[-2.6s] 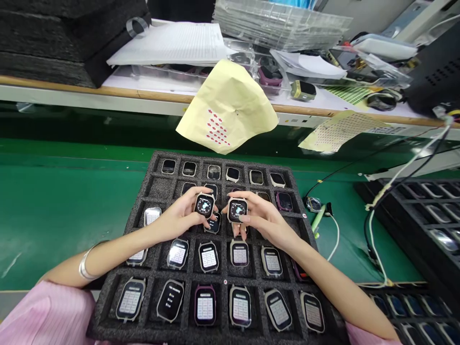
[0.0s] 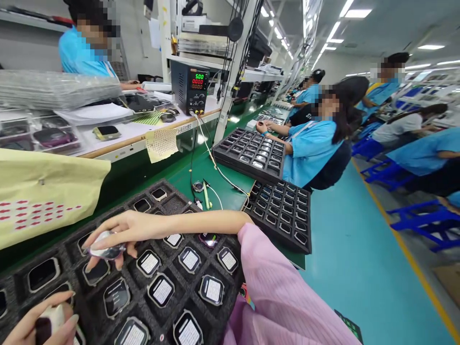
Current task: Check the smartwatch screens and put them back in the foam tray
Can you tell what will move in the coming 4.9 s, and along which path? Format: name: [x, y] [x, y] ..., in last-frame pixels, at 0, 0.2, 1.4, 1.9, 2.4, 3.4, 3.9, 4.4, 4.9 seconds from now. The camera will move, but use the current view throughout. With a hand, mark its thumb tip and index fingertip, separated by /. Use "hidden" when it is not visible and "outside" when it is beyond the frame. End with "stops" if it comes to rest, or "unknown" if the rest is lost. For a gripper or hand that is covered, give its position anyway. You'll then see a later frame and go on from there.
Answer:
white-cased smartwatch: hidden [56, 317] [16, 331] [5, 334] [6, 335] [18, 313] [18, 315] [14, 317] outside
purple smartwatch: [108, 246] [103, 255] [89, 267] [89, 268] [92, 264] [96, 262] [99, 262] stops
right hand: [97, 248]/[90, 247] [110, 251]/[84, 254] [100, 266]/[82, 259] [101, 269]/[80, 263] [101, 266]/[83, 259] [100, 266]/[86, 254] [96, 265]/[87, 257] [111, 279]/[85, 260] [107, 277]/[83, 258]

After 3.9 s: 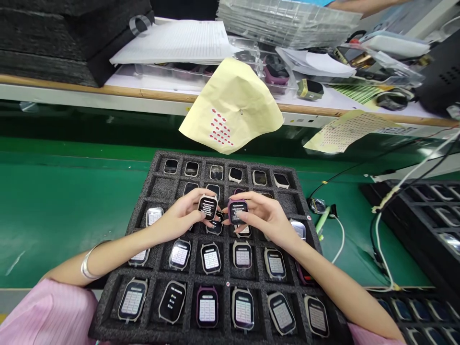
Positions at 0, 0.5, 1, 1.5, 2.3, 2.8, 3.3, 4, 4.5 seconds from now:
white-cased smartwatch: [208, 207] [206, 207] [204, 208] [202, 205] [177, 195] [162, 189] stops
purple smartwatch: [238, 212] [235, 214] [236, 214] [239, 214] hidden hidden [293, 204] stops
white-cased smartwatch: [190, 189] [190, 189] [190, 189] [190, 189] [193, 192] [196, 192] [205, 193] [203, 199] [205, 204]
white-cased smartwatch: [267, 196] [267, 196] [267, 196] [267, 196] [267, 202] [264, 200] [251, 195] [238, 202] [239, 208]
left hand: [208, 214]/[217, 196] [209, 213]/[215, 195] [213, 208]/[215, 197] [214, 220]/[213, 193] [196, 189]/[190, 188] [203, 188]/[199, 189] [218, 188]/[223, 180] [212, 205]/[216, 188] [214, 210]/[218, 194]
right hand: [236, 212]/[231, 199] [236, 230]/[228, 199] [237, 228]/[228, 197] [240, 227]/[230, 194] [271, 199]/[265, 197] [257, 201]/[260, 187] [252, 190]/[246, 187] [241, 206]/[226, 185] [239, 213]/[226, 192]

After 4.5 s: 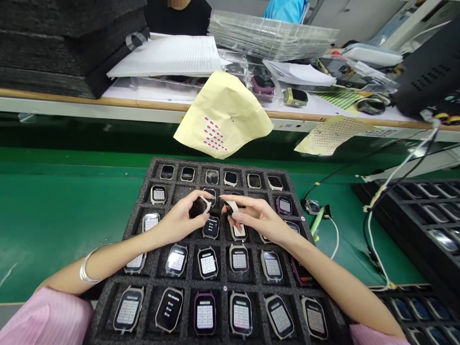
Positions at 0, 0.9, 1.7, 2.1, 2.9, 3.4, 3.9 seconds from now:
right hand: [232, 214]/[220, 195] [241, 212]/[225, 194] [238, 215]/[223, 196] [241, 215]/[225, 195] [238, 207]/[223, 194] [236, 212]/[225, 189] [236, 210]/[225, 190]

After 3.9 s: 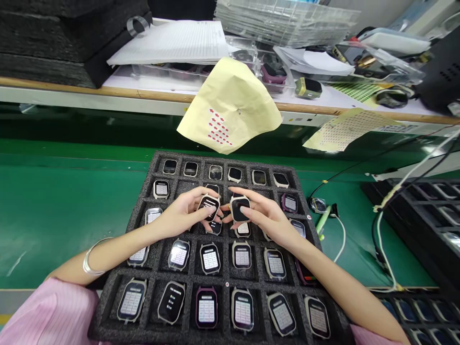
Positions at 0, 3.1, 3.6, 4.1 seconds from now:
white-cased smartwatch: [240, 209] [256, 223] [265, 228] [255, 213]
right hand: [241, 208]/[230, 186] [260, 237]/[244, 217] [271, 246]/[251, 222] [265, 216]/[238, 195]

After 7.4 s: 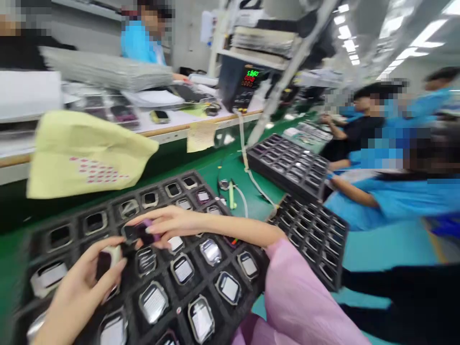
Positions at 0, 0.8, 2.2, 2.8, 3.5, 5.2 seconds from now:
white-cased smartwatch: [108, 264] [99, 254] [91, 256] [111, 246] [112, 248] hidden
white-cased smartwatch: [130, 230] [130, 230] [130, 230] [130, 230] [130, 230] [146, 228]
left hand: [128, 254]/[123, 239] [113, 253]/[117, 235] [105, 251]/[103, 236] [112, 256]/[118, 222] [115, 255]/[120, 225] unknown
right hand: [151, 234]/[127, 225] [143, 226]/[129, 220] [146, 224]/[130, 215] [146, 230]/[131, 216] [143, 232]/[133, 217] [139, 228]/[138, 225]

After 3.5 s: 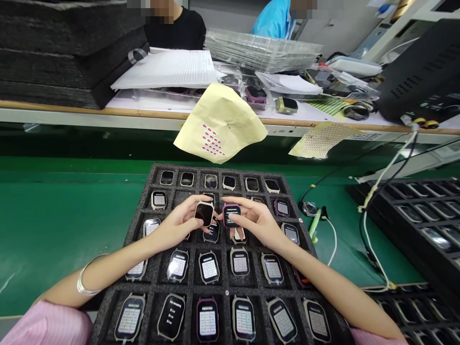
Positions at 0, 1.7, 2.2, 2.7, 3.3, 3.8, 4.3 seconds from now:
white-cased smartwatch: [203, 214] hidden hidden hidden [196, 217] [193, 217] [188, 211]
white-cased smartwatch: [208, 198] [231, 214] [229, 217] [226, 217] [221, 218] [222, 216] [224, 213]
right hand: [229, 216]/[222, 197] [227, 211]/[221, 205] [237, 229]/[215, 205] [232, 218]/[214, 210] [225, 212]/[211, 211] [227, 218]/[211, 196] [230, 215]/[215, 195]

